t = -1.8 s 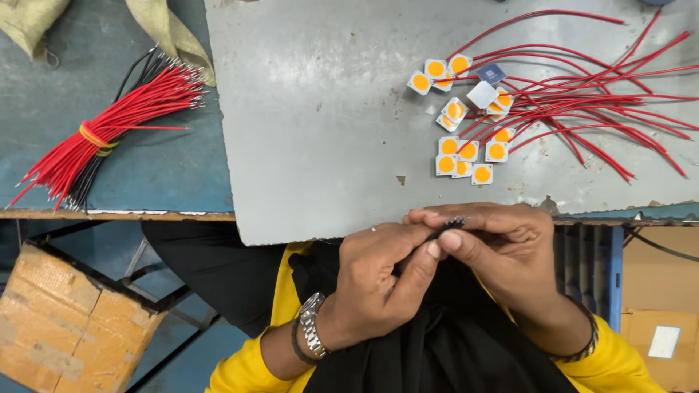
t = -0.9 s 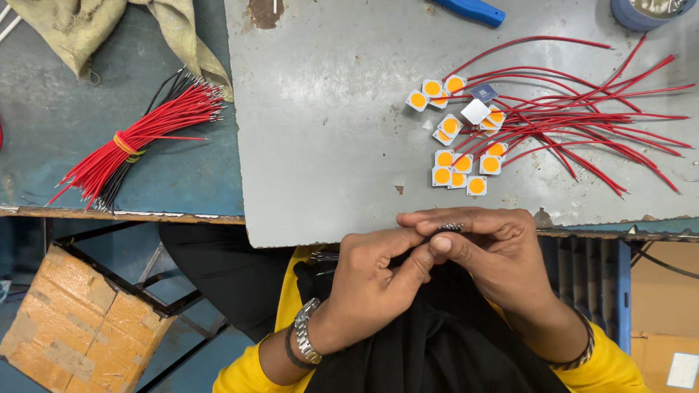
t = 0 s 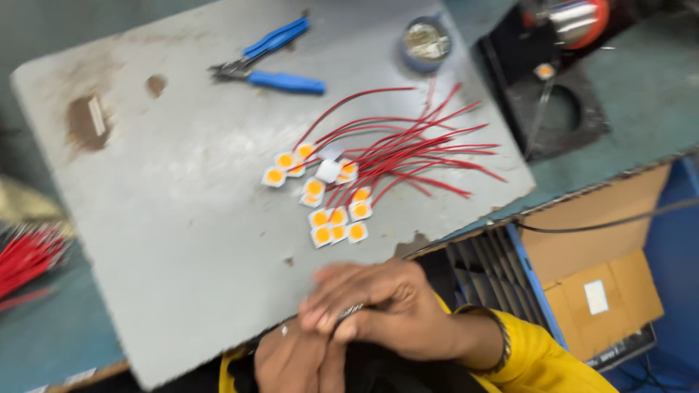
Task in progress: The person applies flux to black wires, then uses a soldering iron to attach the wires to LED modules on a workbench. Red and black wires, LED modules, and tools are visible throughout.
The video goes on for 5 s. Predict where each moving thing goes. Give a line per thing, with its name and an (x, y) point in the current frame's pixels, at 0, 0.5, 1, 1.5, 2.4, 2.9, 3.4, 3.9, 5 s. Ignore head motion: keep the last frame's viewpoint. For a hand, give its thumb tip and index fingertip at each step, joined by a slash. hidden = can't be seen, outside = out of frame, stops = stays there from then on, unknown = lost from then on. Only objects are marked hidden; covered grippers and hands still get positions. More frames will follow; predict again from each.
bunch of black wires: (347, 313) (354, 321) (360, 327) (319, 315) (367, 307) (373, 308) (372, 307) (366, 304) (359, 303)
round blue flux container: (426, 44) (426, 44) hidden hidden (383, 278) (389, 285) (384, 293) (391, 271) (387, 277)
left hand: (336, 324)/(332, 314) (332, 311)/(325, 301) (350, 335)/(344, 329) (317, 331)/(316, 329) (358, 314)/(349, 337) (360, 316)/(357, 335) (359, 316)/(363, 331) (353, 313)/(353, 331) (355, 310)/(350, 322)
right hand: (339, 336)/(326, 328) (330, 336)/(319, 320) (439, 231)/(460, 187) (434, 112)/(436, 55) (394, 283)/(453, 250) (400, 282)/(472, 273) (400, 283)/(471, 286) (398, 269)/(473, 259) (393, 274)/(468, 261)

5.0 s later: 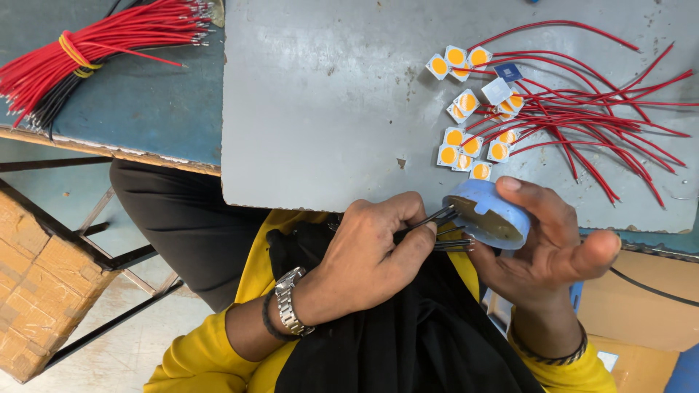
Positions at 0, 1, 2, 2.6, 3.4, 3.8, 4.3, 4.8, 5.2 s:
bunch of black wires: (433, 226) (426, 225) (424, 223) (422, 224) (417, 216) (415, 217) (415, 214) stops
round blue flux container: (487, 215) (493, 216) (494, 210) (487, 219) (513, 199) (504, 202) (495, 204) (488, 206) (494, 203)
left hand: (428, 230)/(412, 238) (430, 228)/(407, 238) (428, 226)/(405, 239) (431, 229)/(409, 236) (427, 222)/(405, 230) (425, 222)/(404, 229) (431, 216)/(405, 226) stops
right hand: (463, 222)/(613, 239) (466, 222)/(618, 251) (465, 214)/(616, 242) (461, 227)/(617, 259) (479, 208)/(653, 230) (471, 214)/(641, 234) (465, 215)/(631, 230) (459, 218)/(620, 238) (465, 213)/(630, 228)

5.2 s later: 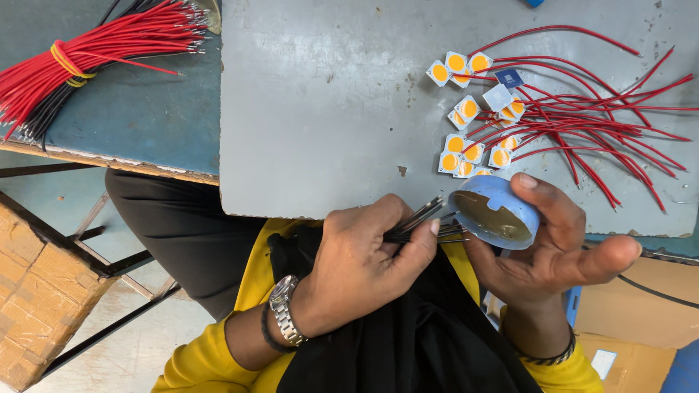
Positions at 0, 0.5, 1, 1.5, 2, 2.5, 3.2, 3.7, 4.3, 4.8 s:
round blue flux container: (494, 213) (500, 211) (497, 214) (491, 217) (481, 223) (490, 215) (487, 216) (489, 215) (489, 214) (481, 218)
left hand: (435, 225)/(405, 234) (437, 227)/(415, 231) (427, 229)/(397, 246) (420, 229)/(393, 243) (418, 230)/(390, 241) (417, 230)/(386, 246) (420, 230)/(390, 243) (420, 232)/(391, 244) (422, 229)/(388, 240) (423, 227)/(393, 237)
right hand: (465, 221)/(632, 244) (466, 219)/(642, 243) (468, 222)/(635, 244) (461, 230)/(623, 255) (455, 230)/(612, 264) (463, 228)/(622, 250) (459, 228)/(617, 252) (461, 226)/(618, 247) (462, 228)/(627, 242) (458, 231)/(619, 244)

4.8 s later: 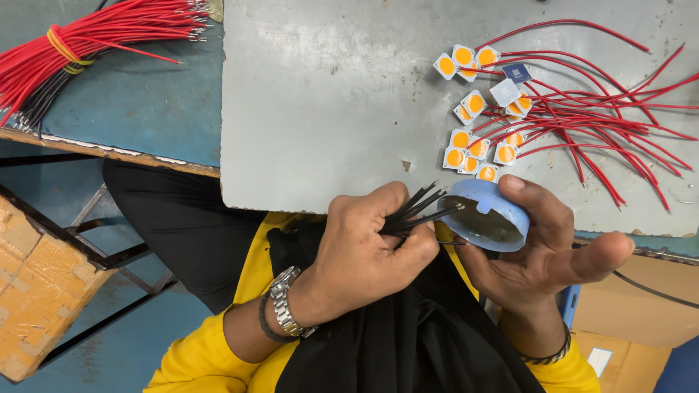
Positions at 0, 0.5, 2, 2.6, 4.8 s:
bunch of black wires: (410, 215) (407, 215) (414, 203) (416, 203) (379, 132)
round blue flux container: (484, 215) (491, 210) (496, 201) (492, 204) hidden
left hand: (425, 224)/(394, 233) (424, 223)/(394, 236) (422, 217)/(400, 220) (426, 215)/(398, 224) (386, 140)/(382, 127)
right hand: (459, 228)/(624, 244) (463, 225)/(634, 239) (465, 212)/(648, 223) (460, 219)/(634, 225) (544, 111)/(553, 47)

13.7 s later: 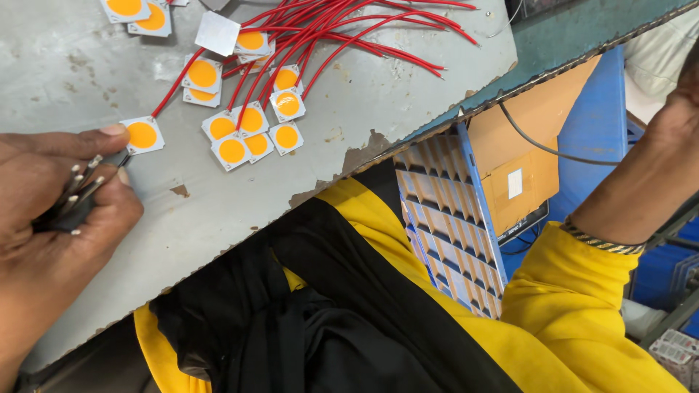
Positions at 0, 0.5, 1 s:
left hand: (118, 182)/(99, 186) (116, 176)/(94, 207) (115, 180)/(96, 201)

